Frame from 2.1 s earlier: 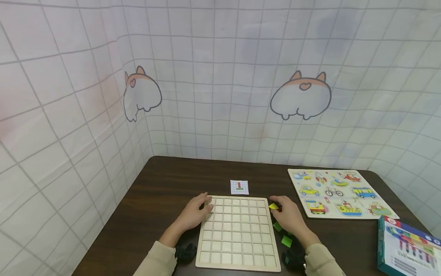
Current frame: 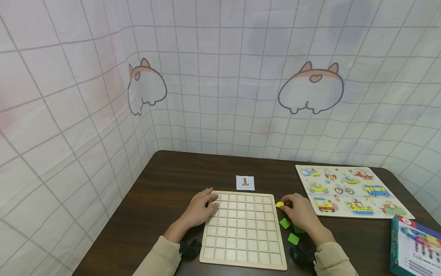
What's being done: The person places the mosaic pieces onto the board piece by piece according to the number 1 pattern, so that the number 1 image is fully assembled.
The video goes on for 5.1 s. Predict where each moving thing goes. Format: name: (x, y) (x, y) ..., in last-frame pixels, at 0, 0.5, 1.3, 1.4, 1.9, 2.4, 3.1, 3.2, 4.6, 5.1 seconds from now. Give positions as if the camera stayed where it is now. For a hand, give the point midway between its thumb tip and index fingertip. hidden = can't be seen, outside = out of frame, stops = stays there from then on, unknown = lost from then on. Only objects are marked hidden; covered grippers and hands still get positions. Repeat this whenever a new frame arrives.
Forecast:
yellow triangular mosaic piece: (280, 204) (279, 201) (250, 207) (248, 207) (233, 202) stops
right hand: (278, 203) (277, 201) (249, 206) (246, 206) (233, 201) (233, 201) (232, 203) (232, 203) (281, 203) (295, 206)

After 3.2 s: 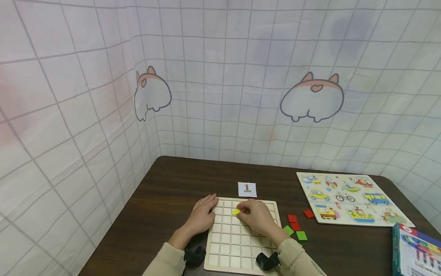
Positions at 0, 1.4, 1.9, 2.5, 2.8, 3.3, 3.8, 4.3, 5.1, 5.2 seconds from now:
red square mosaic piece: (292, 219) (292, 219) (292, 219) (292, 219) (292, 219) (292, 219) (292, 219) (292, 219) (284, 217) (283, 217)
red square mosaic piece: (309, 214) (309, 214) (309, 214) (307, 212) (300, 213) (301, 212) (299, 215) (297, 223) (293, 219) (293, 220)
right hand: (235, 209) (283, 209) (297, 212) (302, 213) (299, 213) (300, 212) (298, 215) (299, 216) (285, 216) (284, 216)

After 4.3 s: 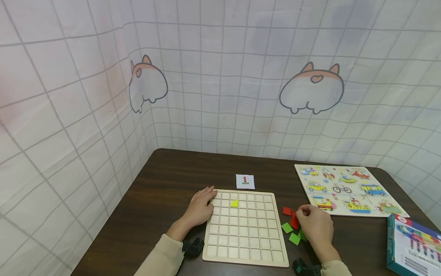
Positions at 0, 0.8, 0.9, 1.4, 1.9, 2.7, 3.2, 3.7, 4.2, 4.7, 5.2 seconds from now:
red square mosaic piece: (287, 212) (282, 209) (281, 209) (282, 210) (284, 212) (267, 203) (250, 203) (245, 204) stops
right hand: (296, 208) (282, 208) (282, 208) (279, 208) (280, 210) (264, 202) (246, 201) (242, 202) (241, 202) (240, 202) (247, 202)

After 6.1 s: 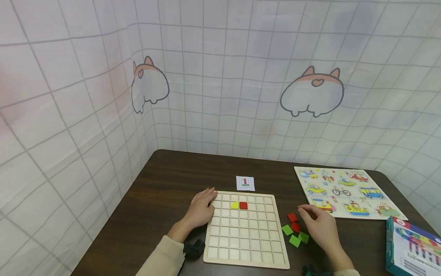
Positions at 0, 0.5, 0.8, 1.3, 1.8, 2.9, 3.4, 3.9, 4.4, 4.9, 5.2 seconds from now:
red square mosaic piece: (292, 218) (292, 218) (291, 217) (291, 213) (289, 210) (260, 218) (250, 223) (249, 214) (247, 214) stops
right hand: (294, 205) (286, 215) (287, 216) (288, 212) (285, 207) (257, 215) (248, 220) (247, 211) stops

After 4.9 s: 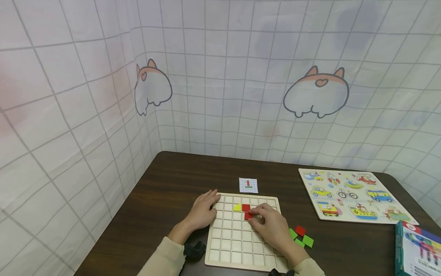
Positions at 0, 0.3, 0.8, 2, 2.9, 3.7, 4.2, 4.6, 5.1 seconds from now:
right hand: (247, 214) (247, 214) (247, 213) (247, 214) (253, 212) (291, 217) (296, 223) (296, 226) (299, 227)

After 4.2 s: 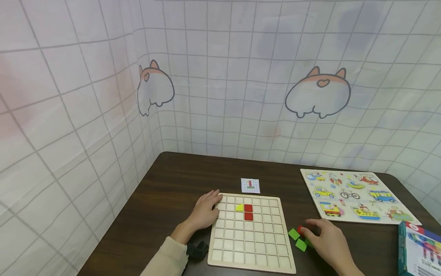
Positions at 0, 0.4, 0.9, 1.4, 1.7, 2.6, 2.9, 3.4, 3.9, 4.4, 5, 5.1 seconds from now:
red square mosaic piece: (300, 229) (303, 230) (304, 229) (302, 223) (292, 222) (254, 225) (250, 225) stops
right hand: (298, 223) (299, 226) (301, 227) (297, 219) (286, 219) (250, 223) (247, 222) (246, 222) (247, 222) (250, 220) (281, 217) (285, 218)

